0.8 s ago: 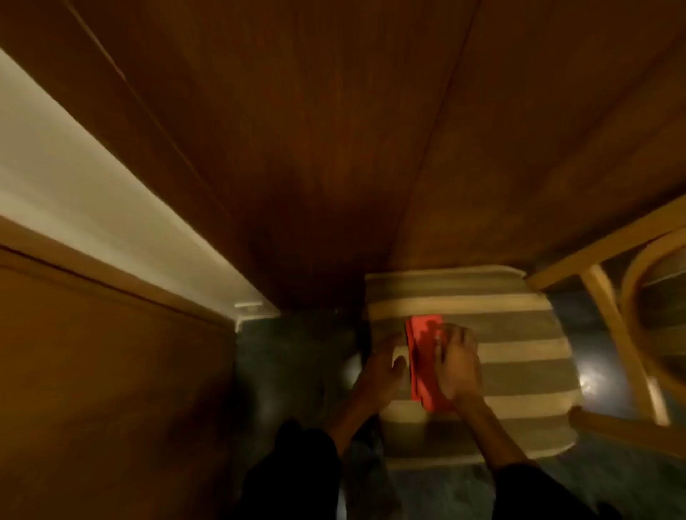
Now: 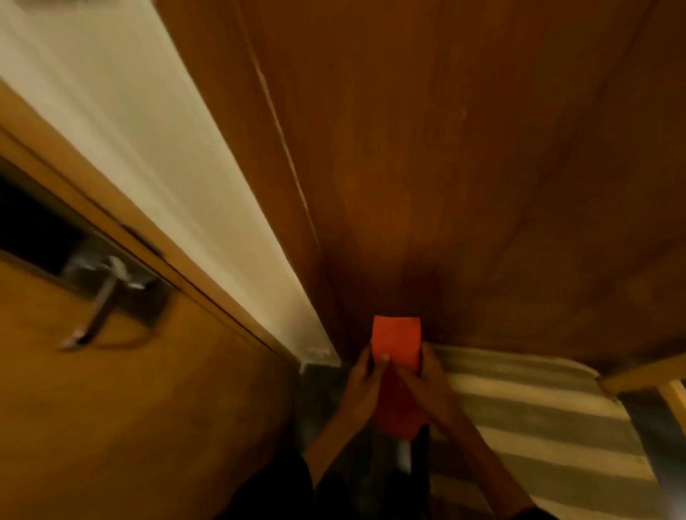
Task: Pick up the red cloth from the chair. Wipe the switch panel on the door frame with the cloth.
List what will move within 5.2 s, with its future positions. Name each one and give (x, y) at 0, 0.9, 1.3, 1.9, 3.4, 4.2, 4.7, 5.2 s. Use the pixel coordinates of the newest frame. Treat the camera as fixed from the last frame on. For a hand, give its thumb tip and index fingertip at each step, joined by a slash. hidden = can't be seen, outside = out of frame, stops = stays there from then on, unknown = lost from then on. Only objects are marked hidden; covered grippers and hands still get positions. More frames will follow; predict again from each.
red cloth: (398, 370) outside outside outside outside outside outside outside
left hand: (384, 353)/(384, 341) outside unknown
right hand: (397, 366)/(404, 345) outside outside outside outside outside outside outside

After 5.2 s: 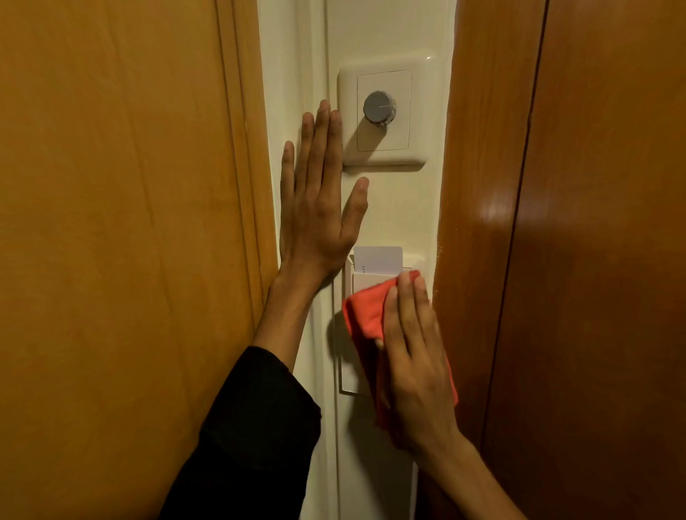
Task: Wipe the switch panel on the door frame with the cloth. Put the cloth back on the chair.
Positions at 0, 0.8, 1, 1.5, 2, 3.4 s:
red cloth: (397, 345) (388, 345) (394, 343) (454, 435) outside outside
left hand: (359, 170)/(326, 115) (360, 173)/(329, 119) (361, 172)/(328, 121) (377, 407)/(340, 364) outside outside
right hand: (372, 339)/(398, 288) (360, 316)/(378, 271) (364, 331)/(344, 296) (476, 394)/(471, 346) outside outside

